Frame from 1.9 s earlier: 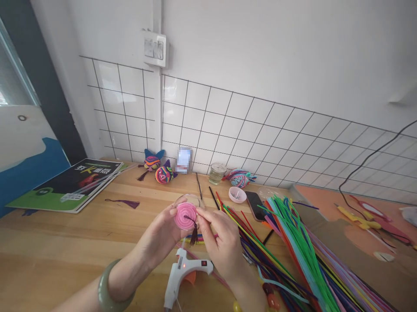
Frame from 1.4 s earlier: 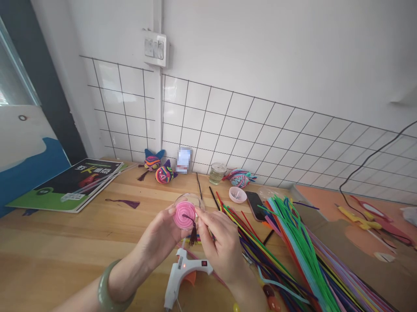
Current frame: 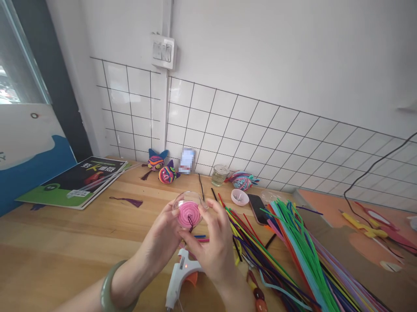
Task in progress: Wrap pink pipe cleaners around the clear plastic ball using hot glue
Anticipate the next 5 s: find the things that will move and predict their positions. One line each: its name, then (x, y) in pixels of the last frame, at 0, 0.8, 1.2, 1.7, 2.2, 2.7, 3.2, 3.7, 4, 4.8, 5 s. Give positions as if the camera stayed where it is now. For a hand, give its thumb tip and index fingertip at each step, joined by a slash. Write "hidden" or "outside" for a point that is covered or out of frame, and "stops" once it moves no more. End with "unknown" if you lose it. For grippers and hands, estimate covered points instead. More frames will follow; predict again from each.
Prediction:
clear plastic ball with pink pipe cleaner spiral and tassel: (190, 211) (205, 205) (207, 203) (195, 210) (192, 213) (185, 219) (183, 221) (184, 216) (182, 209) stops
left hand: (182, 206)/(187, 195) (179, 197)/(184, 199) (183, 200)/(178, 206) (179, 194)/(174, 206) (177, 192)/(178, 194) (186, 210)/(185, 196) (188, 214)/(185, 196) (184, 208)/(184, 193) (180, 201)/(181, 189) (181, 198)/(176, 185) (181, 198)/(175, 184)
right hand: (185, 227)/(199, 207) (202, 216)/(216, 198) (205, 214)/(217, 197) (195, 220)/(202, 204) (192, 223)/(197, 207) (186, 231)/(187, 213) (184, 233)/(184, 213) (189, 228)/(192, 202) (198, 221)/(202, 200) (194, 222)/(192, 224) (193, 226)/(191, 231)

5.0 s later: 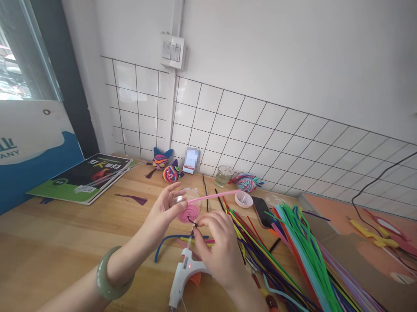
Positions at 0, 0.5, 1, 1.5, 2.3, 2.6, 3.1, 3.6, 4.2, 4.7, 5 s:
clear plastic ball with pink pipe cleaner spiral and tassel: (188, 206) (189, 206) (192, 211) stops
left hand: (188, 198)/(181, 184) (190, 200)/(183, 184) (193, 205)/(187, 187) (192, 205)/(186, 187) (190, 204)/(187, 189) (189, 203)/(188, 190) (189, 203)/(189, 192) (187, 202)/(189, 194) (188, 204)/(189, 195) (189, 205)/(187, 195) (189, 204)/(186, 194)
right hand: (199, 227)/(197, 231) (213, 225)/(206, 224) (218, 217)/(211, 209) (217, 218)/(207, 213) (214, 222)/(203, 215) (213, 222)/(204, 217) (212, 223)/(204, 222) (209, 222)/(203, 220) (211, 223)/(202, 215) (206, 225)/(200, 218) (200, 225)/(202, 213)

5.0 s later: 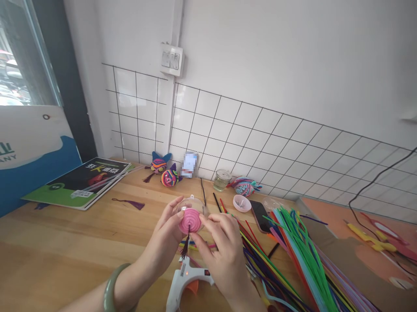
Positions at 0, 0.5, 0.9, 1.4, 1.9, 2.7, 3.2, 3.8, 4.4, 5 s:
clear plastic ball with pink pipe cleaner spiral and tassel: (192, 216) (194, 216) (197, 216) (192, 220) (194, 220) (194, 221) (192, 223) stops
left hand: (186, 209)/(183, 198) (191, 212)/(182, 195) (183, 208)/(184, 194) (193, 211)/(182, 195) (192, 210)/(187, 195) (194, 213)/(190, 196) (194, 214)/(190, 197) (196, 219)/(191, 198) (198, 227)/(188, 197) (195, 217)/(192, 198)
right hand: (197, 229)/(199, 218) (189, 233)/(202, 212) (198, 226)/(206, 212) (194, 231)/(198, 214) (197, 232)/(201, 214) (195, 233)/(200, 215) (193, 235)/(194, 218) stops

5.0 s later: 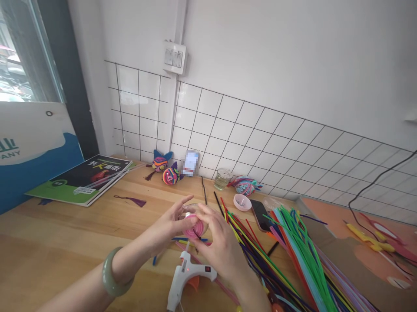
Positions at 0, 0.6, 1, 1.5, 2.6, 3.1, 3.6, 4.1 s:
clear plastic ball with pink pipe cleaner spiral and tassel: (194, 222) (193, 222) (193, 217) (177, 196) (171, 190) (174, 192) (176, 193) (177, 193)
white hot glue gun: (184, 275) (184, 275) (184, 275) (184, 275) (220, 221) (229, 219) (226, 222) (225, 222)
left hand: (197, 214)/(194, 196) (194, 212)/(195, 199) (192, 210)/(190, 195) (176, 189)/(176, 179) (167, 183)/(166, 172) (173, 190)/(168, 175) (177, 194)/(172, 178) (177, 194)/(171, 177)
right hand: (193, 232)/(194, 216) (194, 232)/(194, 216) (197, 234)/(201, 204) (199, 263)/(201, 259) (222, 226)/(218, 229) (222, 225)/(225, 222) (221, 230)/(226, 223) (220, 231)/(226, 224)

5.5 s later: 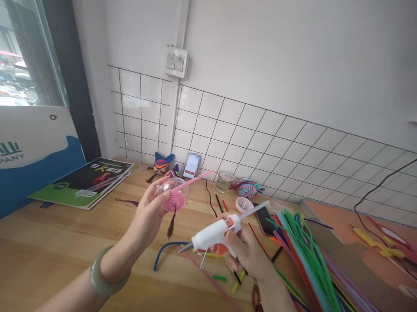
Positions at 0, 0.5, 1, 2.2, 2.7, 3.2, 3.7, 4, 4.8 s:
clear plastic ball with pink pipe cleaner spiral and tassel: (173, 194) (175, 195) (182, 200) (183, 202) (183, 201) (176, 197) (183, 203) (192, 214) (191, 213)
white hot glue gun: (218, 235) (190, 266) (228, 219) (229, 221) (229, 220) (207, 244) (185, 286) stops
left hand: (172, 189)/(170, 178) (174, 190)/(172, 179) (182, 199)/(178, 185) (184, 200)/(179, 185) (182, 199)/(178, 185) (176, 191)/(173, 181) (184, 198)/(181, 187) (193, 210)/(190, 196) (189, 206)/(187, 195)
right hand: (224, 230)/(216, 228) (192, 266)/(194, 263) (231, 223)/(227, 219) (231, 226)/(229, 219) (231, 226)/(229, 220) (211, 236)/(211, 241) (199, 243)/(202, 253) (227, 223)/(215, 213) (213, 232)/(201, 220)

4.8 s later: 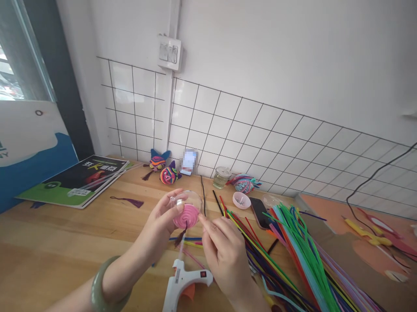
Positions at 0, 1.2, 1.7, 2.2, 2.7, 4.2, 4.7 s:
clear plastic ball with pink pipe cleaner spiral and tassel: (186, 210) (194, 212) (201, 210) (197, 212) (199, 210) (193, 217) (192, 219)
left hand: (184, 203)/(183, 191) (183, 201)/(192, 198) (192, 207)/(193, 200) (195, 212)/(186, 203) (192, 208)/(192, 198) (189, 203)/(189, 200) (194, 208)/(190, 197)
right hand: (209, 228)/(197, 216) (197, 227)/(200, 212) (202, 221)/(210, 207) (197, 223)/(205, 208) (201, 223)/(208, 206) (198, 228)/(196, 212) (199, 229)/(194, 211)

